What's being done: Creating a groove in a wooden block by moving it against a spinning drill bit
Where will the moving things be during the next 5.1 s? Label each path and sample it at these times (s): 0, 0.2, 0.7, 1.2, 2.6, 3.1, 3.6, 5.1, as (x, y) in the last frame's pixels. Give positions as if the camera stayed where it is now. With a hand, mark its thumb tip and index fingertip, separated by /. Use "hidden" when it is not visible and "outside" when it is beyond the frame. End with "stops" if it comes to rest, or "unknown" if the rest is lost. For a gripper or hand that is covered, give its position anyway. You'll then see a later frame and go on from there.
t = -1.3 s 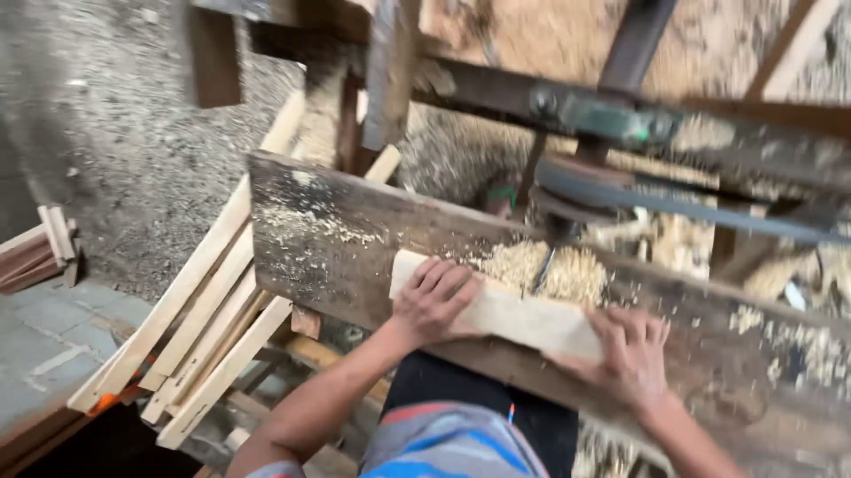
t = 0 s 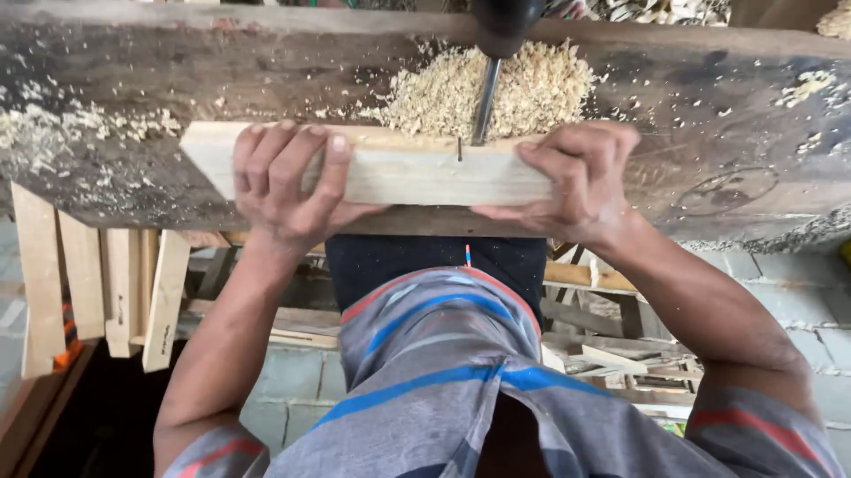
pale wooden block: (399, 166) (432, 164) (529, 165) (547, 158) (375, 154) (407, 154) (399, 162) (490, 150)
left hand: (394, 206)/(343, 147) (427, 199)/(374, 141) (480, 186)/(479, 193) (514, 199)/(475, 209) (371, 184)/(302, 126) (400, 159)/(388, 159) (398, 170)/(383, 156) (471, 174)/(472, 150)
right hand: (479, 211)/(527, 160) (508, 208)/(564, 159) (581, 202)/(663, 151) (595, 202)/(683, 143) (449, 191)/(492, 136) (481, 194)/(535, 141) (478, 200)/(535, 145) (542, 190)/(616, 135)

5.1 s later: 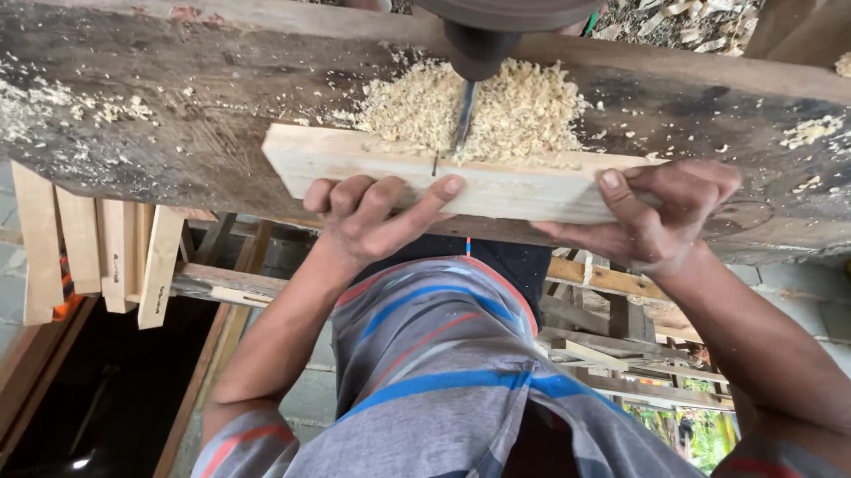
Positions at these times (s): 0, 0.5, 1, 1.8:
pale wooden block: (479, 181) (346, 165) (478, 187) (402, 168)
left hand: (457, 204)/(457, 184) (341, 195)/(330, 171) (451, 192)/(450, 190) (393, 191)/(383, 176)
right hand: (532, 221)/(610, 182) (419, 212)/(472, 165) (537, 233)/(611, 196) (478, 216)/(543, 177)

